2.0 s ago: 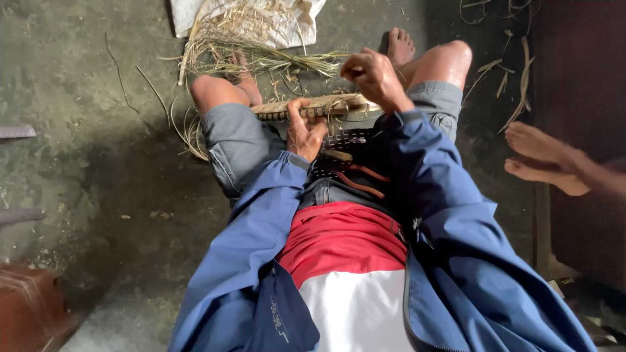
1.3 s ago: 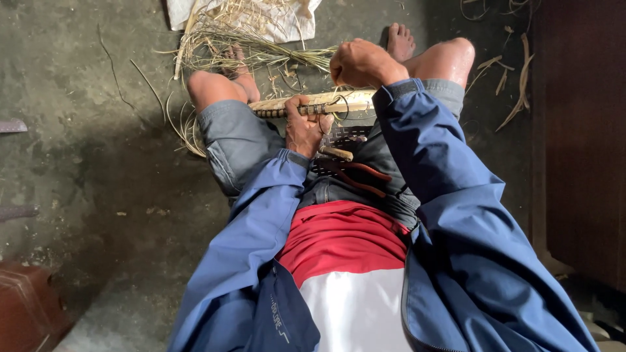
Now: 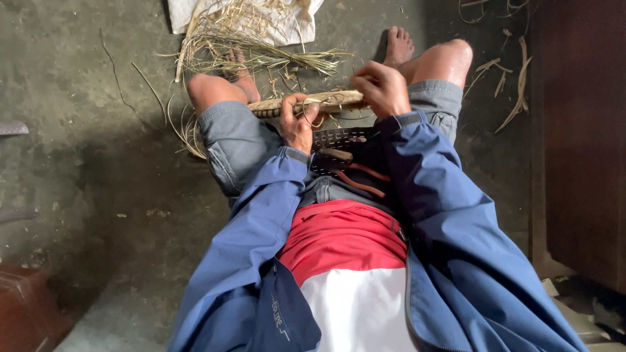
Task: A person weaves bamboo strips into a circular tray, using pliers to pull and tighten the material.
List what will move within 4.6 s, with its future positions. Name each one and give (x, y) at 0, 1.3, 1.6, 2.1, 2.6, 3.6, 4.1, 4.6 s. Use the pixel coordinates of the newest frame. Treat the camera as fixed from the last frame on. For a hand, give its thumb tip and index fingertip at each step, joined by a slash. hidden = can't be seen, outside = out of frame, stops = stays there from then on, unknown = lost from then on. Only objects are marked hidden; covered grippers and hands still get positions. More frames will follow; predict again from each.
thin bamboo binding strip: (318, 106) (317, 105) (317, 101) (316, 100) (314, 98) (312, 90) stops
left hand: (314, 107)/(306, 100) (315, 101)/(305, 98) (307, 90)/(297, 90) (305, 91)/(295, 90) (305, 91)/(295, 90) (305, 94)/(303, 87) (308, 96)/(312, 86) (311, 96)/(315, 87)
right hand: (353, 78)/(354, 81) (328, 124)/(337, 123) (328, 119)/(329, 123) (323, 116)/(324, 129) (316, 99)/(321, 107) (318, 104)/(318, 113) stops

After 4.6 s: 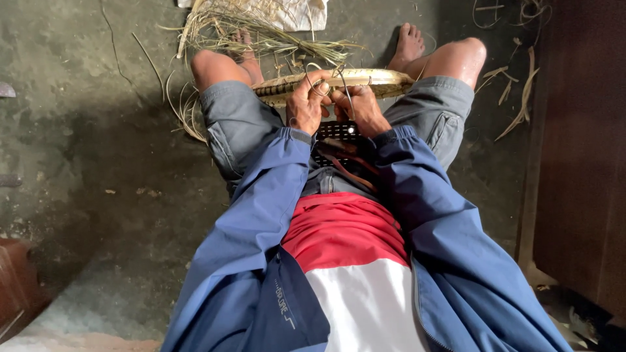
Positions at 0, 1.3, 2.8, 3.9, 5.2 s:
round woven bamboo tray: (333, 83) (330, 90) (328, 89) (325, 90) (317, 95)
thin bamboo binding strip: (328, 78) (328, 91) (325, 96) (313, 89) (306, 100)
left hand: (323, 82)/(328, 74) (329, 95)/(328, 77) (327, 87)/(325, 76) (326, 88)/(326, 77) (326, 95)/(323, 78)

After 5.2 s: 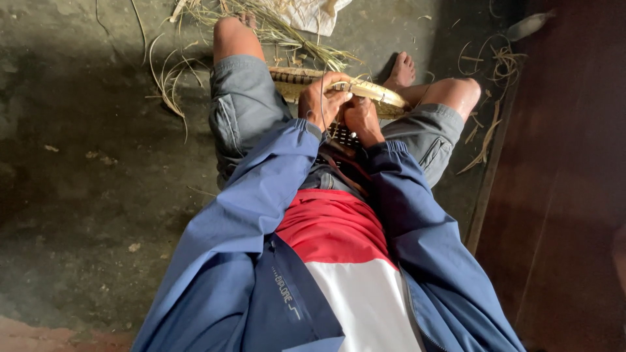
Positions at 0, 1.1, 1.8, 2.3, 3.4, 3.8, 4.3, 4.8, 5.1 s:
round woven bamboo tray: (338, 93) (340, 94) (342, 95) (346, 87) (352, 87) (351, 88) (341, 89) stops
red-handled pliers: (342, 168) (342, 168) (342, 168) (342, 168) (399, 183) (401, 129) (370, 99) (367, 97) (364, 98)
thin bamboo binding strip: (324, 96) (329, 96) (331, 96) (321, 91) (328, 91) (341, 81) (328, 76) stops
left hand: (347, 95)/(349, 78) (339, 96)/(334, 72) (342, 96)/(338, 78) (339, 77)/(337, 65) (350, 87)/(345, 80) (347, 74)/(348, 70) (345, 72)/(345, 69) (347, 75)/(349, 72) (347, 76)/(350, 74)
right hand: (344, 105)/(340, 111) (361, 99)/(372, 95) (355, 94)/(373, 91) (378, 123)/(381, 121) (416, 198)/(419, 192) (398, 153)/(397, 147) (358, 126)/(363, 122) stops

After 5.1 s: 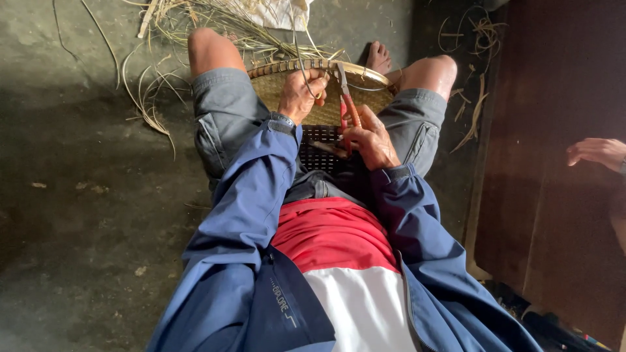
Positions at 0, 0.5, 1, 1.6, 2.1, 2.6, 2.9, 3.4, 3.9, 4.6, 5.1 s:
round woven bamboo tray: (324, 96) (326, 95) (327, 93) (330, 95) stops
red-handled pliers: (347, 104) (352, 101) (352, 101) (349, 106) (347, 106) (351, 109) (352, 111) (352, 110) (351, 110) (407, 149) (342, 177)
thin bamboo binding strip: (308, 83) (308, 82) (306, 86) (308, 92) (309, 94) (307, 97) (305, 97) (307, 97) (305, 97) (306, 96) (304, 100)
left hand: (327, 81)/(330, 78) (329, 83)/(332, 81) (328, 85)/(332, 84) (327, 92)/(330, 93) (329, 95)/(331, 95) (332, 97)/(333, 96) stops
right hand: (345, 135)/(346, 124) (347, 131)/(347, 108) (346, 134)/(340, 122) (345, 139)/(340, 126) (346, 138)/(341, 128) (346, 136)/(343, 127) (348, 140)/(342, 128) (343, 141)/(341, 125) (350, 140)/(344, 127) (410, 169)/(391, 151) (339, 186)/(346, 179)

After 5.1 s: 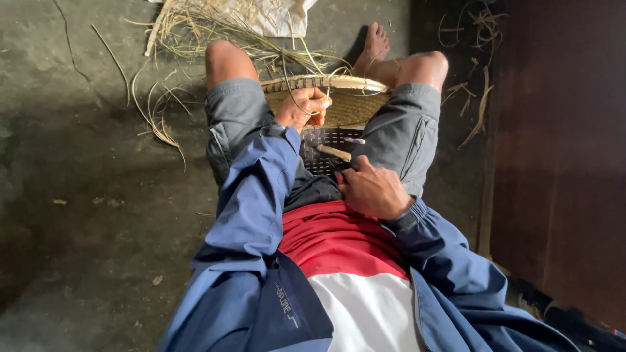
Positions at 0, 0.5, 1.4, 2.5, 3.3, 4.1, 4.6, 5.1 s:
thin bamboo binding strip: (301, 106) (312, 108) (330, 109) (331, 62) (319, 78) (319, 83) (321, 83) (324, 78)
left hand: (329, 103)/(329, 104) (328, 102)/(329, 106) (326, 86)/(315, 75) (331, 83)/(319, 79) (332, 87)/(322, 83) (331, 90)/(321, 85) (320, 92)/(310, 86) (319, 92)/(309, 89)
right hand: (340, 187)/(347, 180) (314, 131)/(313, 115) (341, 136)/(337, 138) (351, 37)/(330, 30) (342, 80)/(340, 75) (330, 84)/(333, 84) (342, 69)/(344, 76) (366, 61)/(371, 61)

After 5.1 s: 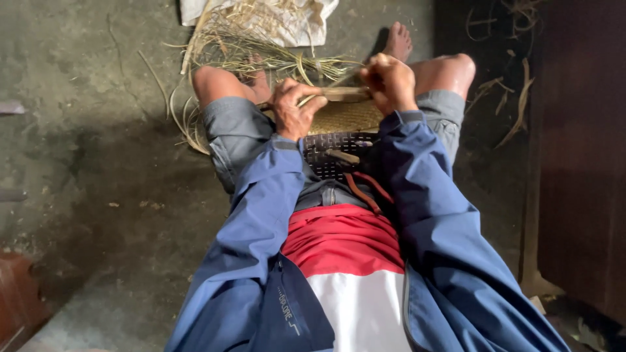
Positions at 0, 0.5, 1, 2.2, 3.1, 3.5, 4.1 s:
thin bamboo binding strip: (331, 84) (333, 82) (354, 60) (357, 59) (362, 56) (361, 54) (378, 48)
left hand: (326, 98)/(317, 96) (328, 97)/(317, 93) (326, 96)/(316, 94) (329, 97)/(323, 86) (324, 110)/(318, 81) (305, 114)/(313, 81) (315, 109)/(329, 86)
right hand: (373, 63)/(377, 63) (341, 82)/(339, 83) (361, 71)/(356, 66) (352, 68)/(345, 81) (375, 74)/(371, 60) (375, 70)/(374, 65) (365, 77)/(365, 70)

